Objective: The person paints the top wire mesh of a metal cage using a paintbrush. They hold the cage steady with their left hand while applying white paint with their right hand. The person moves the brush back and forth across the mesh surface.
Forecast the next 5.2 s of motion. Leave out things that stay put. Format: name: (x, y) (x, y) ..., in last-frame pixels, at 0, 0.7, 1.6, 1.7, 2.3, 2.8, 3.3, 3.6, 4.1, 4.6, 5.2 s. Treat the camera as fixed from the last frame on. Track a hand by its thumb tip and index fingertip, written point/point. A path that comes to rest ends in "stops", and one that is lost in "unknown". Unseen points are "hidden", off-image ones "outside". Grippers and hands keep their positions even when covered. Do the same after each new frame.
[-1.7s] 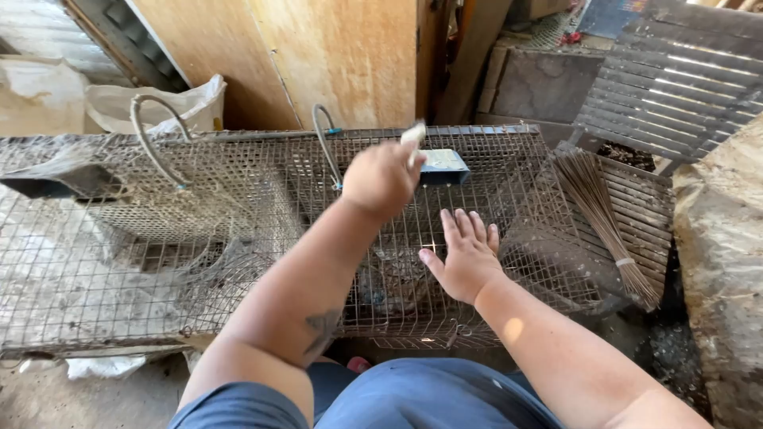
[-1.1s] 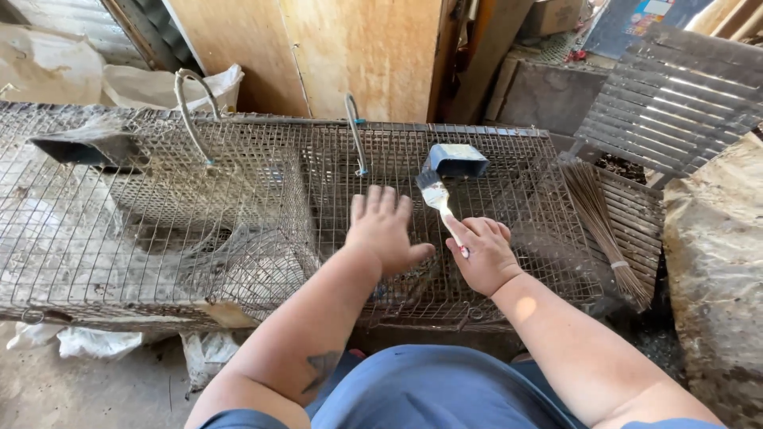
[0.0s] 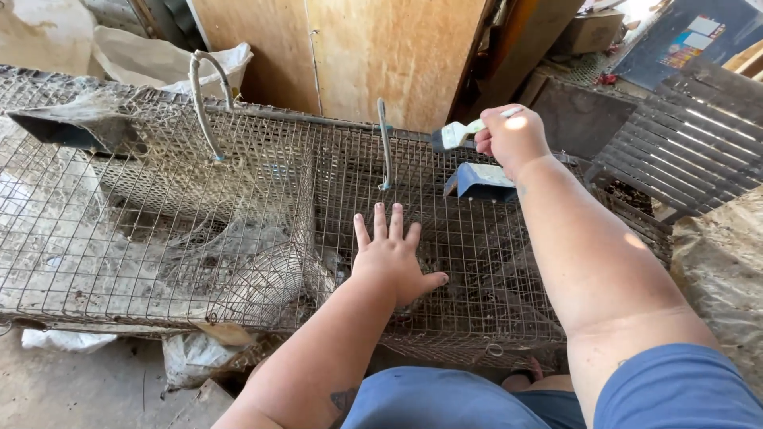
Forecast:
white-handled paintbrush: (470, 130) (503, 139) (484, 136) (475, 130) (538, 149) (558, 140) (538, 143) (581, 149) (557, 150) (539, 141) (510, 135)
right hand: (489, 118)/(481, 119) (514, 138)/(518, 135) (500, 123)/(487, 130) (497, 111)/(487, 117) (558, 129)/(561, 133) (568, 131)/(564, 136) (562, 132)/(559, 132) (595, 139)/(589, 145) (563, 132)/(556, 138) (552, 124)/(550, 129) (530, 117)/(528, 124)

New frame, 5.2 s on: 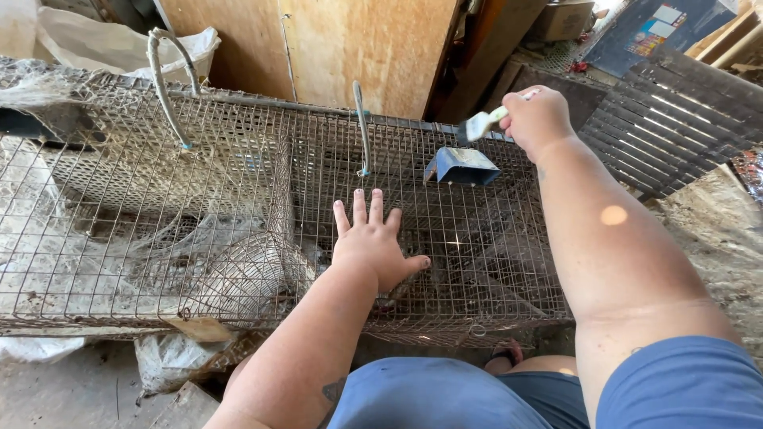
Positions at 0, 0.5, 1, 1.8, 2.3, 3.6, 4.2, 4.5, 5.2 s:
white-handled paintbrush: (489, 119) (445, 128) (411, 118) (397, 110) (404, 111) (421, 153) (411, 202) (412, 202) (386, 195)
left hand: (431, 258)/(397, 211) (431, 258)/(396, 211) (430, 258)/(395, 210) (430, 258)/(396, 212) (429, 257)/(397, 210) (432, 257)/(397, 209) (410, 248)/(402, 193) (421, 236)/(407, 192) (399, 206)/(397, 194)
right hand: (509, 101)/(507, 108) (453, 111)/(448, 113) (425, 103)/(420, 106) (405, 106)/(406, 104) (412, 104)/(411, 104) (411, 162)/(413, 143) (422, 239)/(406, 212) (424, 248)/(440, 213) (425, 249)/(437, 215)

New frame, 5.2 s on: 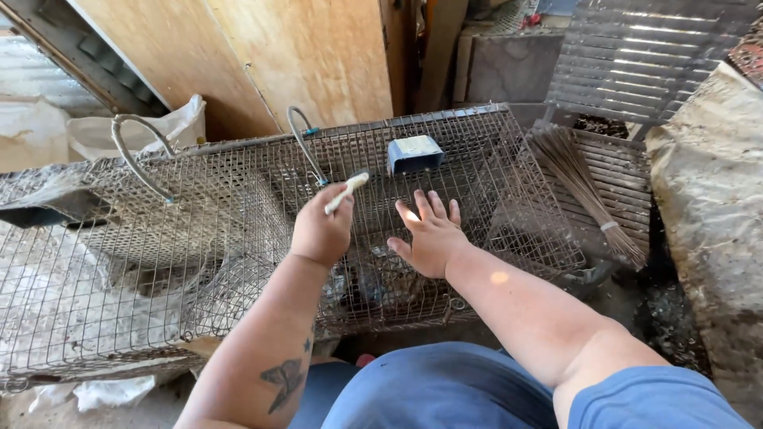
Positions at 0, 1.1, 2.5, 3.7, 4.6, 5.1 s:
white-handled paintbrush: (340, 198) (353, 116) (376, 122) (397, 106) (382, 118) (368, 101)
left hand: (352, 204)/(353, 194) (332, 121)/(343, 104) (364, 110)/(356, 109) (385, 119)/(381, 129) (362, 116)/(356, 116) (361, 124)/(356, 129)

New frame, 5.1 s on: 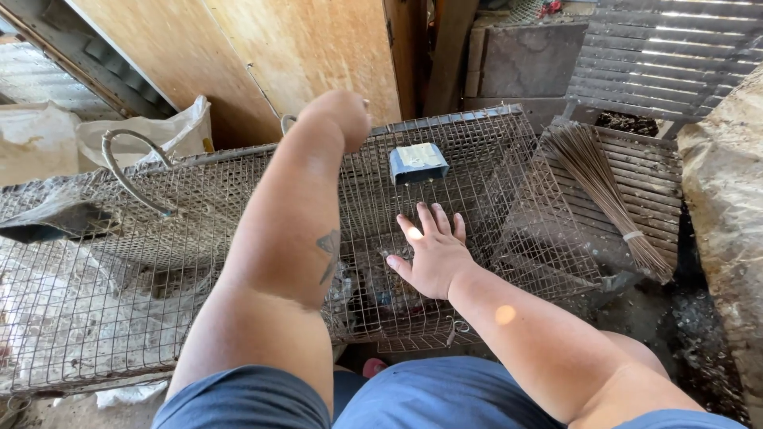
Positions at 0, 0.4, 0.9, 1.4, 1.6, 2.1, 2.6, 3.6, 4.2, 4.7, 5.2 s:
white-handled paintbrush: (366, 107) (347, 108) (350, 116) (339, 117) (344, 137) (336, 138) (333, 128) (363, 201) (366, 188) (376, 127) (351, 127)
left hand: (359, 132)/(355, 136) (341, 118)/(335, 131) (349, 118)/(343, 125) (337, 133)/(328, 139) (329, 133)/(322, 129) (322, 140)/(316, 137) (326, 135)/(333, 136) (380, 254)/(353, 215) (378, 255)/(356, 215) (384, 258)/(362, 215) (384, 256)/(367, 215)

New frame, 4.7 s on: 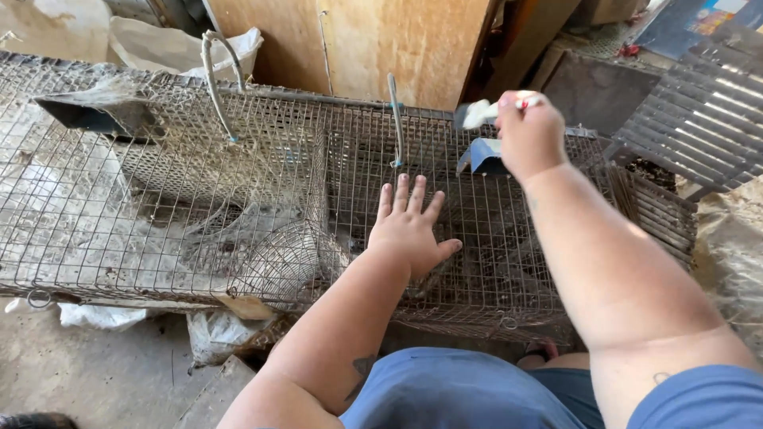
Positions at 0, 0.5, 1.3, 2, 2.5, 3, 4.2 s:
white-handled paintbrush: (491, 111) (464, 104) (427, 98) (441, 113) (539, 98) (571, 112) (555, 113)
right hand: (498, 103)/(497, 112) (472, 94)/(474, 95) (441, 84)/(435, 86) (456, 92)/(450, 99) (547, 98)/(549, 113) (573, 114)/(566, 118) (560, 122)/(558, 111)

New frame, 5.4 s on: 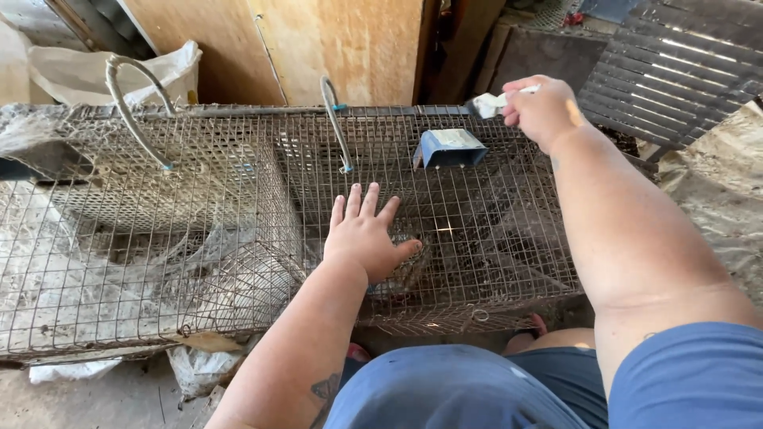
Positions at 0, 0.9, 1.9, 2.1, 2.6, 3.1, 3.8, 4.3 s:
white-handled paintbrush: (498, 102) (523, 100) (476, 97) (520, 93) (534, 116) (568, 105) (561, 101) (581, 91)
right hand: (512, 98)/(502, 95) (543, 83)/(536, 89) (486, 92)/(480, 89) (526, 95)/(516, 94) (547, 106)/(536, 109) (585, 97)/(573, 97) (571, 124)/(563, 94) (585, 96)/(586, 84)

